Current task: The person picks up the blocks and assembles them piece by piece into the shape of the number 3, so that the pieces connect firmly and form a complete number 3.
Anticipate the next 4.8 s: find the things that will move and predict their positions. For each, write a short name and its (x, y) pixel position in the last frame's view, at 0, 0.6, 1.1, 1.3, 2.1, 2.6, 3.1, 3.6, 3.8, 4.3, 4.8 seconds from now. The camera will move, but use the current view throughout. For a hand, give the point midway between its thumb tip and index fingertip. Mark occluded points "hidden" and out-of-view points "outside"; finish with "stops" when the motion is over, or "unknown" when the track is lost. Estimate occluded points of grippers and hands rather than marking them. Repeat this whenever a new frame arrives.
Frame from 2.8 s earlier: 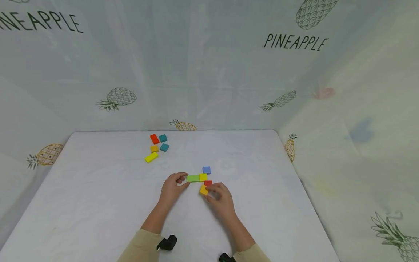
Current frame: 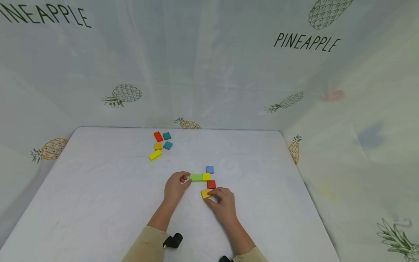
long yellow block: (155, 154) (155, 154) (155, 154) (155, 154) (155, 155) (157, 156) (164, 163) (173, 172) (176, 177) (186, 186) (191, 194)
left hand: (191, 180) (190, 180) (167, 165) (158, 162) (151, 160) (153, 160) (160, 167) (169, 177) (173, 181) (183, 192) (189, 198)

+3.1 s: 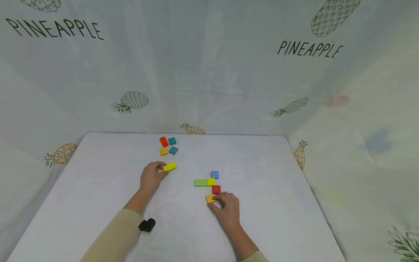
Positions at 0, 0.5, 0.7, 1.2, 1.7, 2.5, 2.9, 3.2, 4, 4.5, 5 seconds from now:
long yellow block: (170, 167) (178, 176) (182, 181) (191, 190) (197, 198) (199, 199) stops
left hand: (166, 171) (175, 181) (179, 185) (189, 196) (195, 202) stops

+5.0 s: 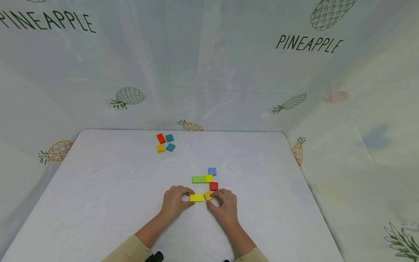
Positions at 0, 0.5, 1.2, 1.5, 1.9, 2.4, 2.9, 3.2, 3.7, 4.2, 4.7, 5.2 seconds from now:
teal square block: (170, 147) (170, 147) (170, 147) (170, 147) (170, 147) (171, 148) (171, 147) (172, 150) (178, 162) (181, 176) (183, 188) (182, 197)
left hand: (194, 202) (194, 201) (188, 187) (178, 167) (172, 154) (173, 149) (172, 149) (174, 152) (181, 165) (184, 179) (186, 193) (185, 202)

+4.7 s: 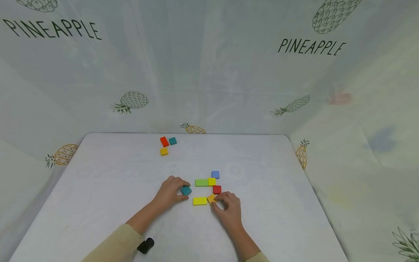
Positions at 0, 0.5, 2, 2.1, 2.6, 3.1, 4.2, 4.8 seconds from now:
teal square block: (186, 191) (185, 199) (188, 202) stops
left hand: (189, 195) (189, 205) stops
right hand: (214, 205) (213, 205) (213, 205) (214, 204) (214, 205) (214, 204) (173, 165) (161, 162)

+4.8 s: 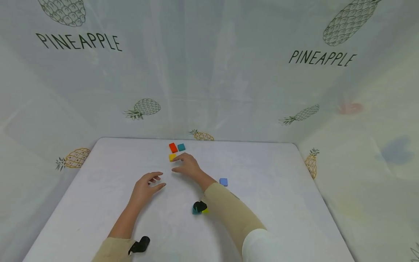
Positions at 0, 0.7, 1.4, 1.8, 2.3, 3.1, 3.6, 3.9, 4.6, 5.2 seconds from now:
orange-yellow square block: (173, 157) (173, 157) (173, 159) (180, 159) (192, 159) (210, 167) (218, 170) (221, 171) stops
left hand: (162, 182) (161, 186) (161, 185) (168, 184) (181, 183) (200, 186) (205, 188) (205, 191) stops
right hand: (171, 167) (172, 160) (173, 160) (180, 161) (191, 160) (210, 168) (219, 171) stops

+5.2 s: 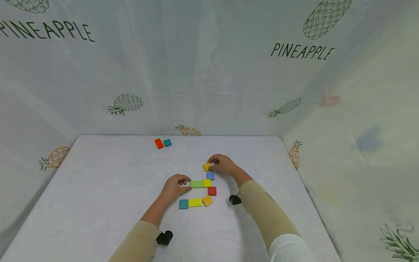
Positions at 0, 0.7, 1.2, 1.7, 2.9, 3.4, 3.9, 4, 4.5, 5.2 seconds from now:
red-orange rectangular block: (159, 143) (159, 143) (159, 143) (159, 143) (159, 143) (159, 143) (159, 144) (160, 145) (160, 147) (162, 151)
left hand: (191, 187) (192, 188) (192, 188) (191, 187) (180, 170) (168, 158) (162, 151) (162, 151) (162, 150) (161, 154)

